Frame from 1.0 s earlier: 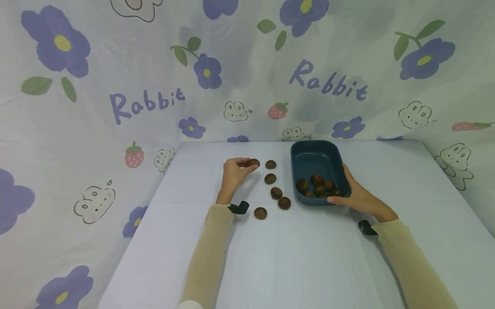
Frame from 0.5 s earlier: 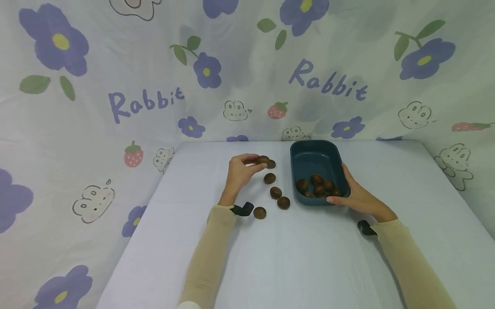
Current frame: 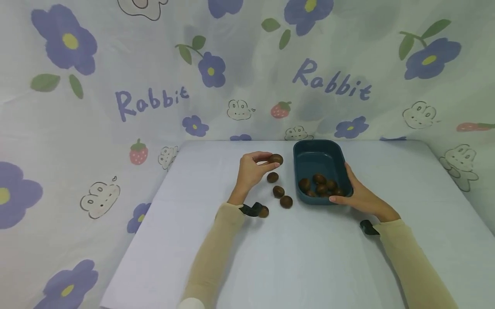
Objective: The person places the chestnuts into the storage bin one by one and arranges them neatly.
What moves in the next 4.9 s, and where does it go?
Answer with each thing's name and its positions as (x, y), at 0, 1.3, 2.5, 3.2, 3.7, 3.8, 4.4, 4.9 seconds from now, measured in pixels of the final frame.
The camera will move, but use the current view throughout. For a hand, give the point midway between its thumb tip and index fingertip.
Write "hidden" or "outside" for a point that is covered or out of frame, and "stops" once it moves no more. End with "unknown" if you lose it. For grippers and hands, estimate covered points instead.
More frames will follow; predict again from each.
brown chestnut: (276, 160) (302, 164) (308, 171) (312, 175) (314, 178) stops
left hand: (268, 160) (295, 164) (303, 172) (307, 178) (308, 174) (306, 169) (261, 166) (250, 192)

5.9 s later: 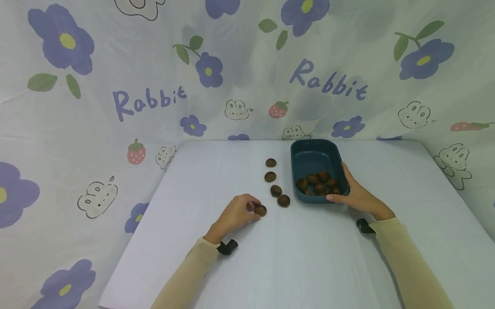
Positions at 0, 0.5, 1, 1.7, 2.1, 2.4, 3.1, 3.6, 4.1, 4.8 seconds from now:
brown chestnut: (260, 210) (262, 206) (264, 199) (267, 185) (276, 176) (283, 169) (293, 163) (299, 166) (301, 169) (302, 173)
left hand: (253, 213) (254, 210) (255, 201) (259, 186) (267, 177) (274, 170) (285, 164) (292, 166) (295, 169) (296, 173)

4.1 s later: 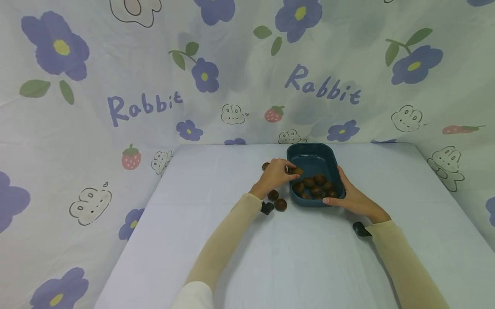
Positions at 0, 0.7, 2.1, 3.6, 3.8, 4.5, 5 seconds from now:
brown chestnut: (297, 173) (299, 176) (299, 183) stops
left hand: (291, 172) (292, 177) (291, 170) (262, 193) stops

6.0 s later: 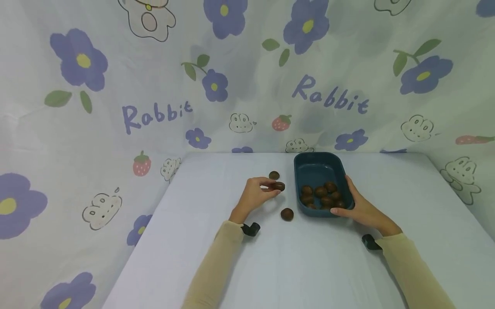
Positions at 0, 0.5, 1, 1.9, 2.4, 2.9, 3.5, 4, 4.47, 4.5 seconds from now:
brown chestnut: (278, 186) (282, 179) (291, 175) (308, 178) (311, 181) (313, 185) stops
left hand: (271, 188) (275, 181) (283, 177) (302, 179) (307, 184) (308, 188) (307, 191) (303, 176) (262, 170) (261, 171)

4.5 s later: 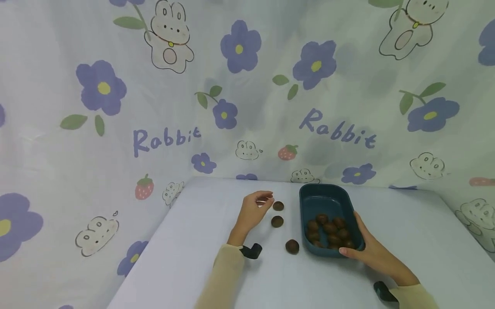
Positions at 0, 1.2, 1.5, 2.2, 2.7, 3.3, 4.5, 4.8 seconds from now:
brown chestnut: (277, 221) (277, 221) (277, 221) (277, 217) (279, 212) (283, 207) (305, 198) (309, 202)
left hand: (266, 198) (266, 214) (268, 216) (269, 218) (270, 213) (275, 209) (297, 199) (301, 202)

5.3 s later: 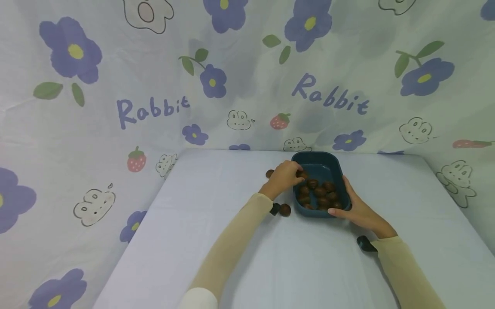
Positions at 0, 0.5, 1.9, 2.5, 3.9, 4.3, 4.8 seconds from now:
brown chestnut: (285, 209) (285, 209) (285, 209) (285, 209) (284, 209) (278, 202) (277, 187)
left hand: (296, 176) (296, 181) (300, 178) (280, 172) (280, 211) (273, 203) (272, 188)

